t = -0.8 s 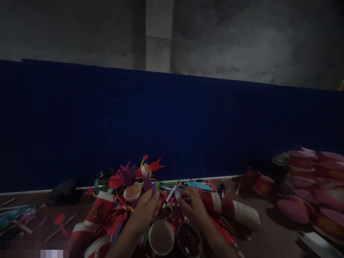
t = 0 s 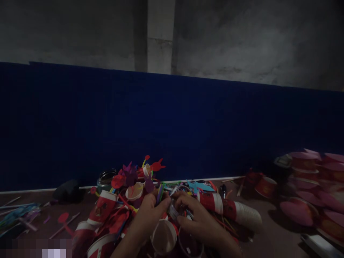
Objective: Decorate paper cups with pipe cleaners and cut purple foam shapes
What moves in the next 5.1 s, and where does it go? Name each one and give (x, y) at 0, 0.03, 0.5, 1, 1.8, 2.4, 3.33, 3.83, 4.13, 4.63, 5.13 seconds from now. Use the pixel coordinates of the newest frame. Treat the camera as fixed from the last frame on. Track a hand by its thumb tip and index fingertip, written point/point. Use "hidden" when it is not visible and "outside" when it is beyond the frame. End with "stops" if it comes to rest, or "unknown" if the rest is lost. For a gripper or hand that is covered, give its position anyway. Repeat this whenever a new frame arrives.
bunch of purple and green pipe cleaners: (159, 199) (159, 199) (154, 197) (150, 200) (150, 205) (150, 205) (172, 235) (184, 249) outside (177, 229) (170, 210)
small roll of clear tape: (174, 210) (174, 210) (180, 196) (181, 199) (178, 191) (176, 195) (185, 192) (186, 189) (187, 191) (191, 200) (189, 209)
left hand: (172, 197)/(170, 197) (172, 196)/(170, 196) (167, 189)/(163, 193) (164, 186)/(159, 190) (164, 187)/(163, 193) (159, 184)/(156, 201) outside/(176, 247) unknown
right hand: (180, 218)/(177, 216) (179, 218)/(177, 216) (177, 200)/(176, 203) (186, 197)/(182, 200) (181, 197)/(176, 192) (176, 207)/(171, 197) (188, 186)/(185, 192) (188, 185)/(187, 188) (189, 187)/(190, 188) (192, 189)/(190, 191) (191, 195)/(181, 190)

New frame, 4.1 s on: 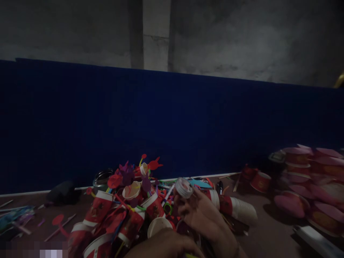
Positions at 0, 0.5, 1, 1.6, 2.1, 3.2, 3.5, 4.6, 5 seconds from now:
bunch of purple and green pipe cleaners: (189, 256) (173, 226) (166, 208) (168, 208) (170, 208) (170, 208) (166, 207) (155, 203) (158, 201)
small roll of clear tape: (184, 188) (188, 198) (185, 207) (184, 210) (183, 214) (181, 209) (181, 208) (177, 202) (179, 207)
left hand: outside (191, 237)/(189, 250) (180, 209)/(177, 204) (182, 215)/(181, 211) (178, 217)/(179, 208) (178, 213)/(178, 212) unknown
right hand: (186, 184)/(186, 186) (189, 187)/(187, 189) (187, 192)/(177, 188) (187, 194)/(181, 211) (187, 198)/(183, 216) (185, 192)/(175, 199) (185, 190)/(179, 200) (188, 193)/(185, 186) (176, 207)/(171, 191)

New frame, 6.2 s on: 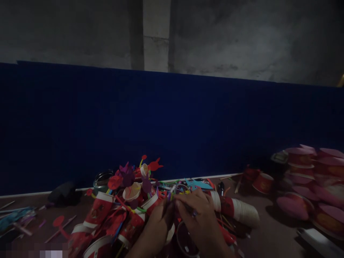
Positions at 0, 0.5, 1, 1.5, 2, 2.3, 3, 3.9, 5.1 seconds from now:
small roll of clear tape: (187, 209) (185, 210) (185, 210) (185, 211) (185, 211) (185, 210) (190, 213) (183, 210) (179, 209)
left hand: (179, 201)/(182, 198) (178, 203)/(182, 195) (177, 205)/(180, 198) (177, 203)/(180, 210) (175, 207)/(180, 202) (171, 210)/(176, 205) (172, 201)/(172, 212) (174, 213)/(175, 205) (169, 203)/(174, 209)
right hand: (178, 202)/(171, 197) (179, 204)/(171, 193) (178, 206)/(172, 194) (179, 207)/(179, 205) (178, 207)/(178, 204) (179, 207)/(178, 204) (183, 206)/(183, 205) (177, 206)/(178, 201) (177, 212)/(175, 200)

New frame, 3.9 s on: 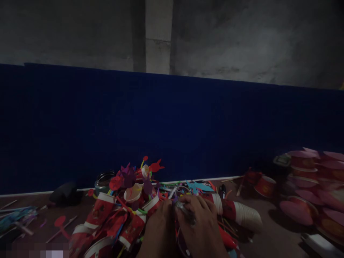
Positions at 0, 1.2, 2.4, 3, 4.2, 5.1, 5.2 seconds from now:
left hand: (175, 216)/(176, 207) (170, 205)/(175, 211) (172, 205)/(176, 204) (173, 199)/(177, 206) (168, 199)/(169, 211) (171, 204)/(175, 202) (171, 203)/(175, 201)
right hand: (179, 208)/(179, 203) (178, 214)/(177, 202) (179, 210)/(176, 202) (179, 212)/(176, 198) (181, 217)/(174, 193) (181, 214)/(177, 196) (180, 215)/(175, 197)

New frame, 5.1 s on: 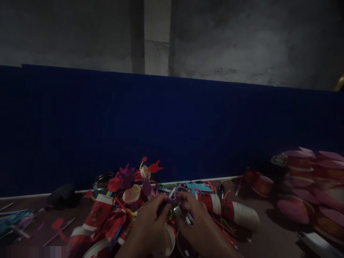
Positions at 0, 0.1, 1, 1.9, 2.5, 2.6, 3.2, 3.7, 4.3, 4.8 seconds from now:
bunch of purple and green pipe cleaners: (170, 203) (169, 202) (173, 213) (170, 203) (169, 211) (170, 212) (172, 205) (170, 202) (169, 204) (166, 198)
left hand: (170, 204)/(174, 203) (170, 203)/(174, 202) (172, 210)/(169, 210) (174, 204)/(173, 207) (173, 208)/(167, 207) (173, 207)/(168, 207) (169, 212)/(174, 195) (167, 206)/(171, 206) (170, 206)/(176, 204) (169, 199)/(170, 205)
right hand: (180, 214)/(175, 197) (179, 215)/(174, 198) (182, 217)/(168, 202) (178, 211)/(173, 197) (177, 214)/(171, 200) (177, 213)/(171, 200) (176, 211)/(174, 198) (177, 214)/(179, 190) (178, 221)/(174, 200) (178, 215)/(175, 196)

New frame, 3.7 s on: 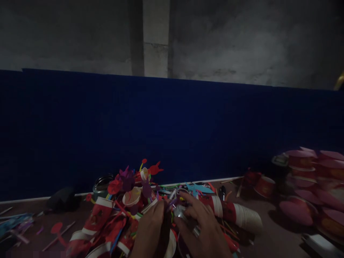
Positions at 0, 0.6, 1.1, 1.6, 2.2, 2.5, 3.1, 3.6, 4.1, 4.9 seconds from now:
bunch of purple and green pipe cleaners: (170, 204) (169, 207) (166, 201) (171, 208) (170, 206) (169, 207) (168, 203) (168, 204) (169, 207) (174, 210)
left hand: (167, 208)/(172, 208) (170, 208)/(177, 206) (169, 201)/(170, 207) (171, 204)/(170, 206) (175, 209)/(178, 211) (172, 207)/(179, 205) (169, 204)/(172, 202) (169, 206)/(171, 207) (169, 211)/(170, 209) (175, 207)/(174, 211)
right hand: (177, 216)/(180, 192) (178, 223)/(174, 203) (178, 218)/(175, 198) (178, 215)/(174, 197) (176, 221)/(171, 200) (178, 221)/(171, 202) (178, 221)/(175, 199) (179, 216)/(175, 196) (179, 214)/(174, 198) (178, 217)/(174, 199)

